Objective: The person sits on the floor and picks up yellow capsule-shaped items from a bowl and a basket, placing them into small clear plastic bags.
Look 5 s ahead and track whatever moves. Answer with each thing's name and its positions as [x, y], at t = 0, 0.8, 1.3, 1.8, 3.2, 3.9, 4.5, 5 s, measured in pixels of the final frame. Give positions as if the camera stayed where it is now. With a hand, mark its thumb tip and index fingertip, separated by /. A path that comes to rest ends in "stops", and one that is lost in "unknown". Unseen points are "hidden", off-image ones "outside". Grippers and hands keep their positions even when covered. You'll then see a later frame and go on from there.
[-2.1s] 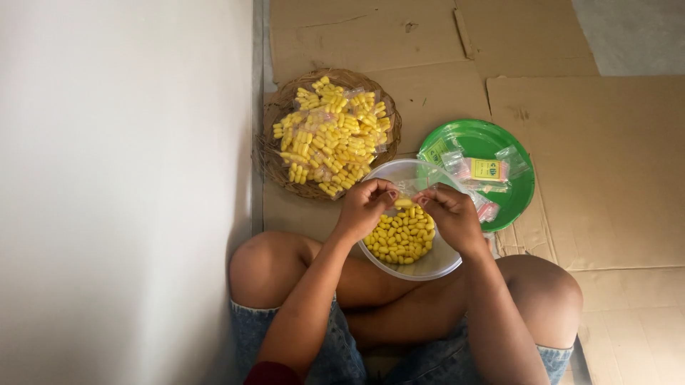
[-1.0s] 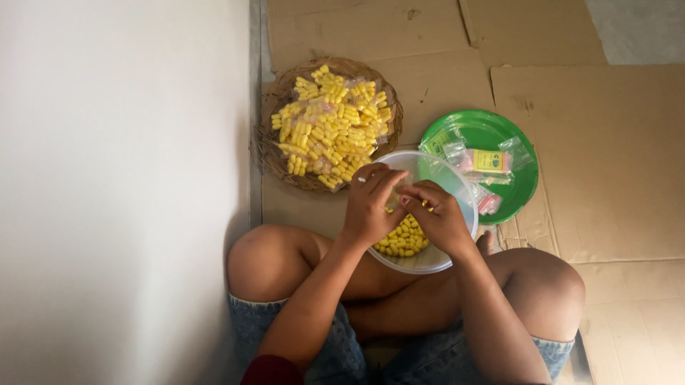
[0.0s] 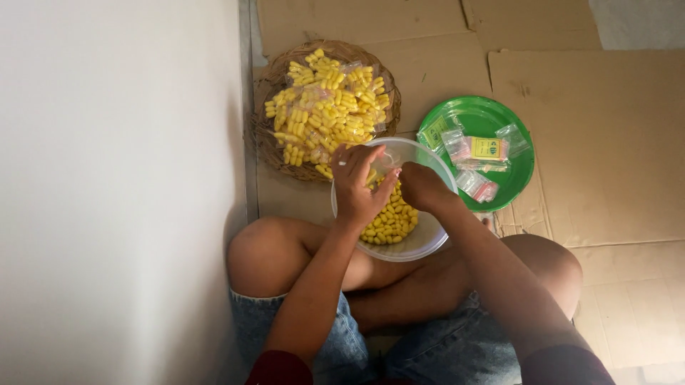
small clear plastic bag: [380, 171] [377, 172] [400, 187] [392, 203] [400, 200] [396, 199] stops
yellow capsule: hidden hidden hidden [426, 193] [404, 191] [401, 192] [397, 195] hidden
left hand: [396, 170]/[386, 147] [395, 171]/[386, 150] [417, 189]/[415, 173] [405, 196]/[399, 173] [394, 198]/[391, 168] [395, 185]/[393, 179] [396, 184]/[396, 182] [399, 185]/[398, 183]
right hand: [403, 189]/[405, 182] [389, 186]/[393, 182] [395, 186]/[397, 178] [425, 201]/[427, 190] [414, 197]/[412, 184] [409, 199]/[404, 185] [407, 202]/[408, 193] [407, 198]/[402, 191]

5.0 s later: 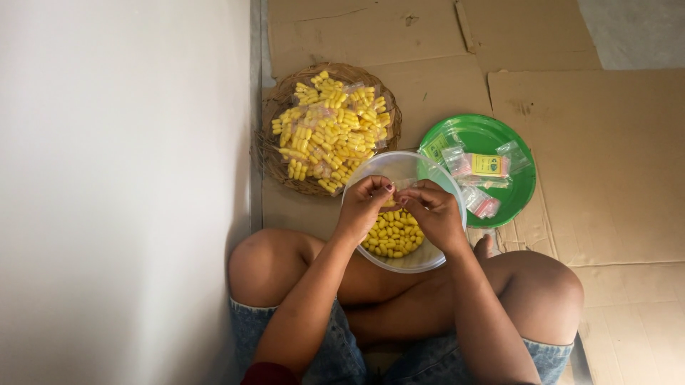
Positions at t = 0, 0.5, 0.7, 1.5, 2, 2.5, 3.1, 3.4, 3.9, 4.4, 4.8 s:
small clear plastic bag: [391, 200] [395, 196] [395, 199] [391, 200] [382, 192] [373, 192] [373, 190] [373, 190] [375, 187] [389, 197] [391, 201]
left hand: [395, 186]/[395, 185] [384, 184]/[382, 171] [411, 211]/[403, 165] [401, 202]/[402, 175] [398, 193]/[381, 167] [393, 190]/[376, 167] [395, 187]/[378, 165] [393, 187]/[379, 166] [393, 184]/[379, 165] [399, 198]/[389, 171] [400, 205]/[391, 177]
right hand: [403, 197]/[397, 191] [412, 193]/[404, 191] [412, 193]/[402, 193] [399, 200]/[393, 193] [403, 201]/[398, 195] [407, 212]/[407, 206] [389, 204]/[390, 201] [385, 205]/[384, 202] [394, 214]/[392, 211] [412, 199]/[407, 182] [405, 198]/[408, 186]

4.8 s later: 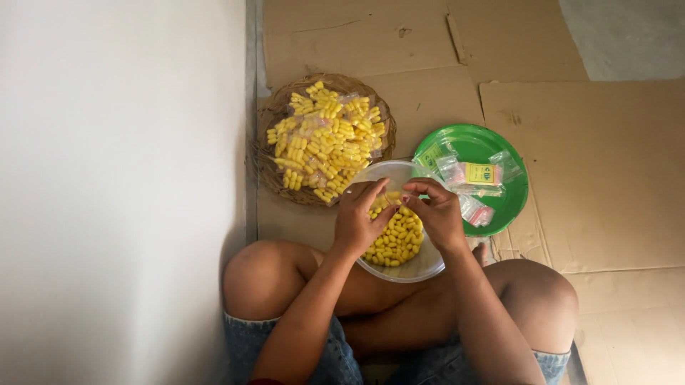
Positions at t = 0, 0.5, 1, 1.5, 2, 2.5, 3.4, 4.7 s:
left hand: [397, 205]/[388, 178] [397, 212]/[395, 172] [385, 198]/[378, 174] [386, 194]/[382, 178] [390, 186]/[390, 183] [393, 188]/[393, 185] [388, 202]/[392, 183] [388, 193]/[381, 162]

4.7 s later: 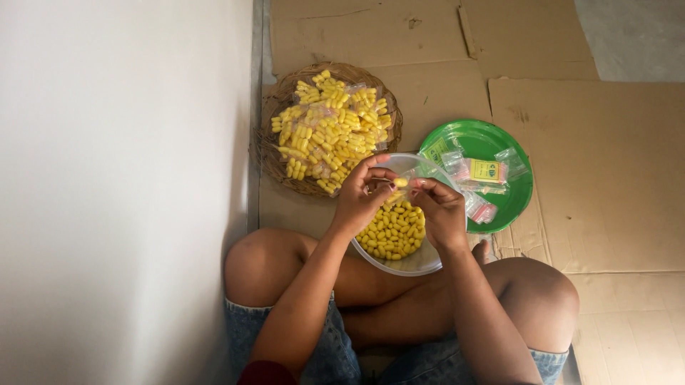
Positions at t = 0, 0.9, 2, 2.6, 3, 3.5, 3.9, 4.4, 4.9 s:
left hand: [393, 188]/[387, 156] [397, 184]/[402, 184] [402, 198]/[390, 161] [395, 193]/[397, 175] [393, 193]/[391, 181] [396, 199]/[386, 158] [393, 194]/[384, 161] [394, 195]/[385, 161] [389, 186]/[385, 169]

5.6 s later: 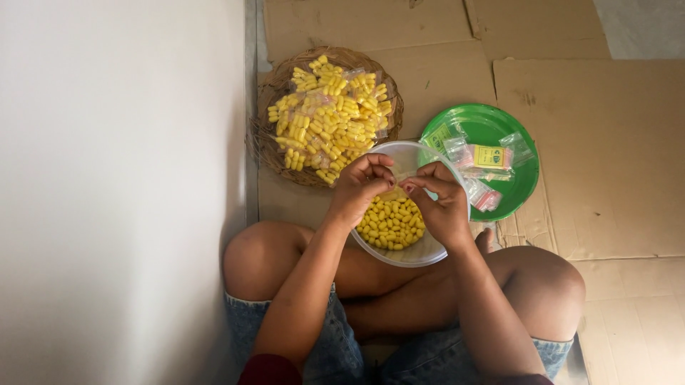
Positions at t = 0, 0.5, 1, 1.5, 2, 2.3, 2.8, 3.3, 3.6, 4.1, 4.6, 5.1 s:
small clear plastic bag: [396, 188] [394, 182] [402, 189] [399, 190] [397, 190] [397, 188] [394, 191] [384, 182] [380, 181] [386, 179] stops
left hand: [393, 184]/[392, 161] [403, 195]/[403, 156] [420, 190]/[407, 162] [411, 185]/[407, 160] [404, 185]/[404, 163] [404, 184]/[402, 161] [405, 183]/[399, 157] [397, 181]/[386, 151] [398, 182]/[383, 151] [402, 178]/[389, 149] stops
right hand: [407, 184]/[402, 181] [415, 181]/[409, 180] [411, 182]/[405, 179] [409, 188]/[402, 181] [407, 191]/[406, 181] [406, 191]/[408, 183] [399, 195]/[402, 180] [413, 179]/[407, 173] [407, 197]/[406, 194] [408, 202]/[407, 199] [436, 221]/[433, 217] [410, 197]/[408, 193]

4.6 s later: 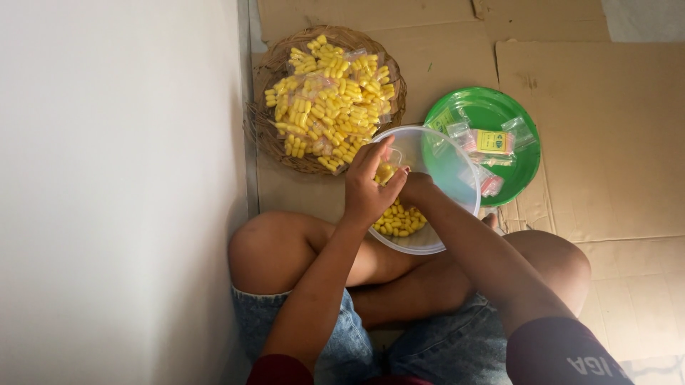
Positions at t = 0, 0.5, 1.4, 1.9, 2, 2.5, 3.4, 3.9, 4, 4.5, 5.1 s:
small clear plastic bag: [389, 167] [387, 166] [395, 177] [399, 178] [396, 167] [395, 163] [392, 165] [389, 163] stops
yellow capsule: hidden hidden [412, 164] [401, 168] [408, 161] [404, 159] [398, 157] [392, 153] [394, 153] [388, 154] [388, 154]
left hand: [406, 167]/[392, 136] [404, 166]/[392, 137] [404, 175]/[401, 144] [408, 183]/[406, 139] [403, 176]/[386, 136] [396, 168]/[395, 149] [393, 170]/[391, 148] [394, 162]/[390, 145] stops
right hand: [433, 208]/[431, 204] [409, 185]/[406, 181] [410, 171]/[419, 158] [408, 172]/[410, 165] [417, 169]/[420, 160] [409, 170]/[417, 157] [407, 171]/[410, 159] [404, 171]/[404, 157] [403, 170]/[403, 157] stops

